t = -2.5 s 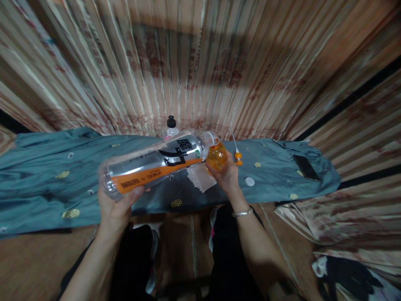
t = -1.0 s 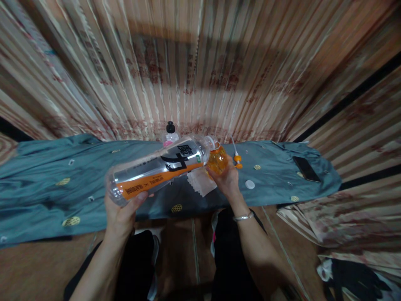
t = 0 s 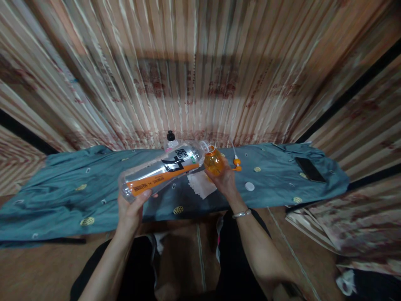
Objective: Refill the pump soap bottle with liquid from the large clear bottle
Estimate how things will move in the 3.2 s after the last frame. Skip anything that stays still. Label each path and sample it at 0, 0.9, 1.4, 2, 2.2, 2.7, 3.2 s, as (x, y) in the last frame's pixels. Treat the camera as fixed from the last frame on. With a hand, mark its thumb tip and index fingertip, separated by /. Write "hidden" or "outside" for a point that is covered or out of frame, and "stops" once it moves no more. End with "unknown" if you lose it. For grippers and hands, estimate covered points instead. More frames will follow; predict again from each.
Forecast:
small round orange soap bottle: (214, 163) (217, 164) (219, 164) (222, 164) (219, 166) stops
left hand: (152, 187)/(141, 173) (152, 186)/(141, 176) (155, 192)/(145, 176) (159, 195)/(147, 181) (157, 195)/(146, 186) (154, 198)/(142, 190) unknown

